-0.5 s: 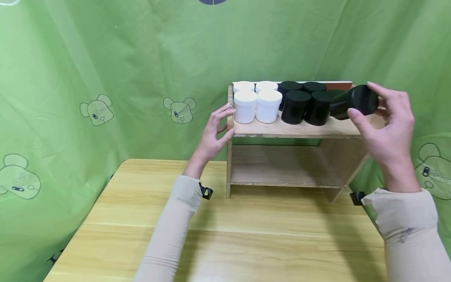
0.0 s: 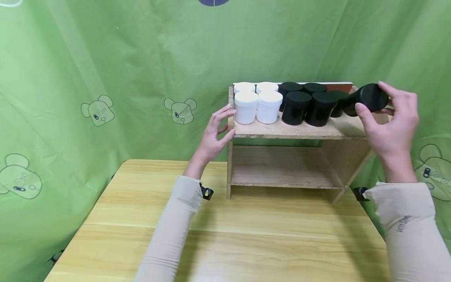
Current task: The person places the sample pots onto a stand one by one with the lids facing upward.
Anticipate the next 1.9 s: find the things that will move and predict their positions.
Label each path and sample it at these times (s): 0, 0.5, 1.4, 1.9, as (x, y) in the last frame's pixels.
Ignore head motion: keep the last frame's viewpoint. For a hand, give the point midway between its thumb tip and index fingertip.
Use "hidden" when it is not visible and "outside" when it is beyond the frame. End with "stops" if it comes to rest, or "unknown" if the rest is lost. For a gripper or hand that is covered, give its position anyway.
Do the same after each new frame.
black sample pot: (366, 99) (358, 108) (348, 115) (347, 115)
right hand: (378, 94) (369, 102) (360, 105) (360, 107)

